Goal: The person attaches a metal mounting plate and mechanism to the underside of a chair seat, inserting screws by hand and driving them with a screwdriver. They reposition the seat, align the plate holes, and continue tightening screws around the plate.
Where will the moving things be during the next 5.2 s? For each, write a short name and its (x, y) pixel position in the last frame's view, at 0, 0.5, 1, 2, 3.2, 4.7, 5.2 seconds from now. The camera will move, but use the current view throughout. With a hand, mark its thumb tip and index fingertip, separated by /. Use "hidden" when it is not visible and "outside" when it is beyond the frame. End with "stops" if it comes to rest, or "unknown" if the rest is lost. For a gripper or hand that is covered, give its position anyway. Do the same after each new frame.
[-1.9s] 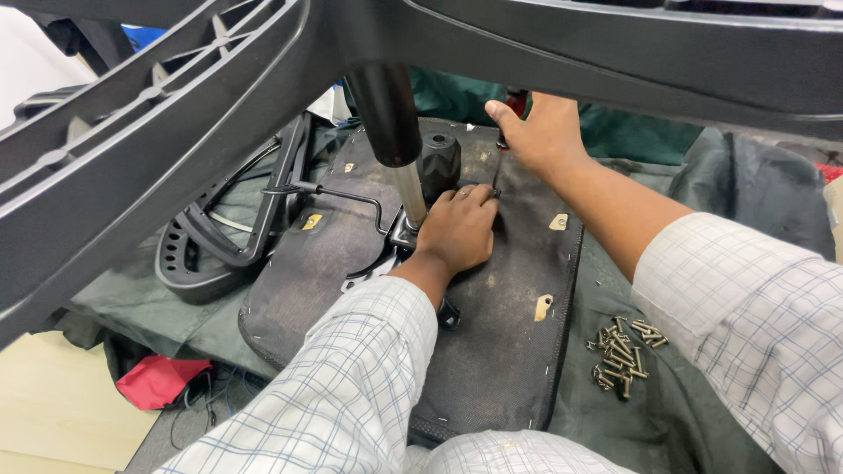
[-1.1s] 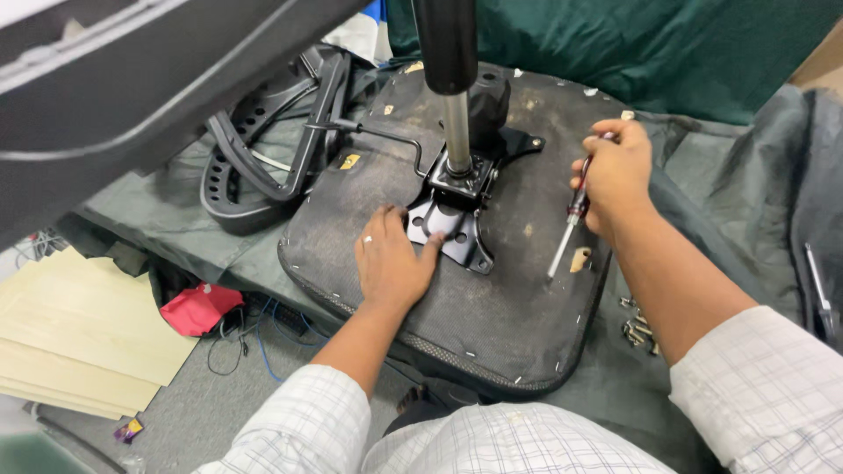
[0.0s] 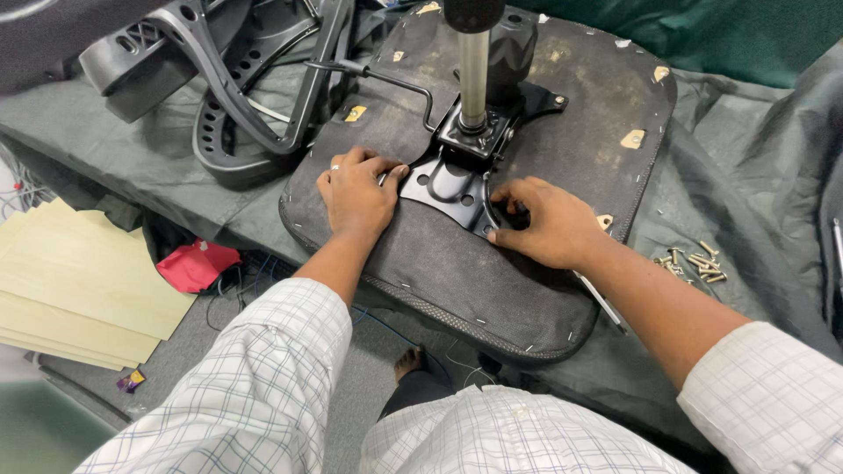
red and black screwdriver: (560, 257) (564, 273) (562, 272) (559, 289) (555, 282) stops
left hand: (406, 171)/(399, 168) (401, 172)/(399, 166) (402, 172)/(402, 167) (397, 169)/(398, 171) (491, 229)/(485, 216) (436, 200)/(427, 185) (423, 194)/(434, 192)
right hand: (491, 239)/(497, 201) (496, 233)/(500, 203) (503, 226)/(504, 208) (502, 238)/(507, 233) (522, 211)/(526, 214) (516, 214)/(518, 209) (513, 213)/(512, 204)

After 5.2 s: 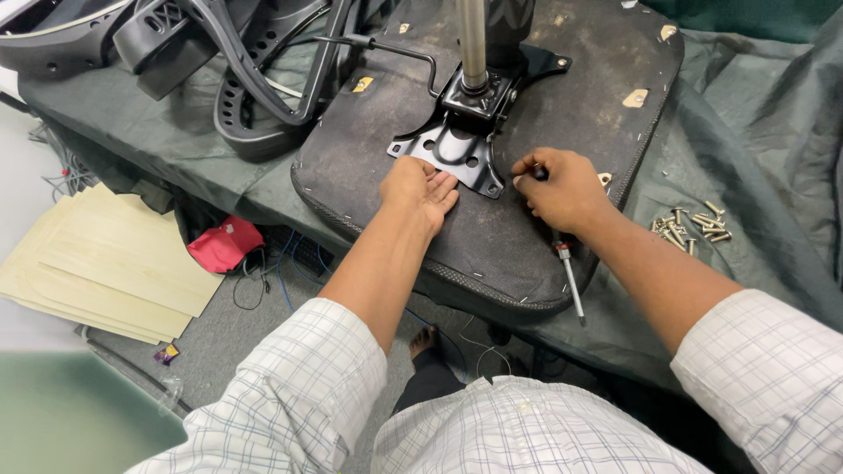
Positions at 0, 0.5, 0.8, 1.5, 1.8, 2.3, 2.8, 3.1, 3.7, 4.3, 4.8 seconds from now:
red and black screwdriver: (561, 245) (559, 235) (566, 235) (555, 247) (551, 250) (542, 253) (561, 258) (588, 280) (569, 266) (567, 258) (558, 260)
black metal chair mounting plate mechanism with column and base: (474, 100) (475, 97) (475, 93) (473, 91) (476, 89) (476, 89) (480, 89) (480, 91) (490, 92) (474, 94) (473, 96)
left hand: (426, 167)/(437, 165) (437, 152)/(443, 156) (436, 148)/(439, 149) (459, 134)/(457, 141) (461, 130)/(455, 139) (461, 131)/(454, 137) (466, 130)/(454, 140) (467, 131)/(458, 139) (423, 128)/(412, 111) (387, 158)/(388, 144) (386, 159)/(388, 142)
right hand: (516, 182)/(515, 174) (517, 158)/(504, 167) (521, 159)/(507, 163) (504, 167)/(510, 179) (505, 176)/(511, 185) (509, 180)/(506, 190) (500, 194)/(502, 204) (502, 221)/(509, 236) (526, 180)/(529, 188) (515, 186)/(510, 184) (505, 183)/(505, 188)

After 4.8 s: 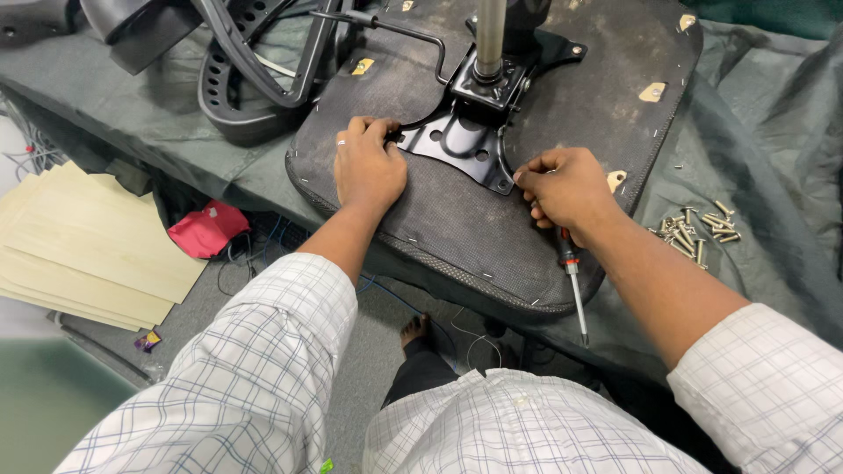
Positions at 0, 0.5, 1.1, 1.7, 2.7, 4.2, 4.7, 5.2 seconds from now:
red and black screwdriver: (570, 259) (565, 260) (572, 257) (571, 261) (569, 258) outside outside outside
black metal chair mounting plate mechanism with column and base: (489, 83) (490, 84) (484, 83) (488, 84) (488, 81) (477, 94) (480, 101) (492, 90)
small metal screw: (576, 49) (576, 49) (576, 49) (576, 49) (576, 49) (576, 49) (591, 47) (598, 38)
left hand: (393, 147)/(396, 129) (395, 148)/(398, 130) (395, 148)/(394, 127) (396, 150)/(395, 128) (397, 152)/(394, 129) (565, 66)/(569, 39) (572, 66)/(598, 26) (562, 133)/(579, 108)
right hand: (519, 177)/(518, 183) (519, 176)/(519, 183) (523, 168)/(529, 182) (520, 178)/(518, 178) (520, 178)/(516, 178) outside outside outside

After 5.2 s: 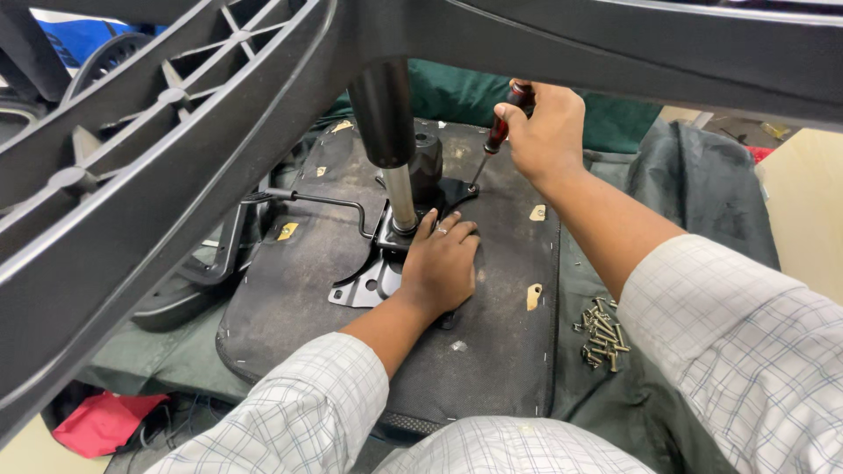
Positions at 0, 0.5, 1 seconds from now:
red and black screwdriver: (494, 142) (508, 146) (472, 142)
right hand: (499, 109)/(515, 88) (533, 111)/(545, 89) (472, 100)/(483, 95)

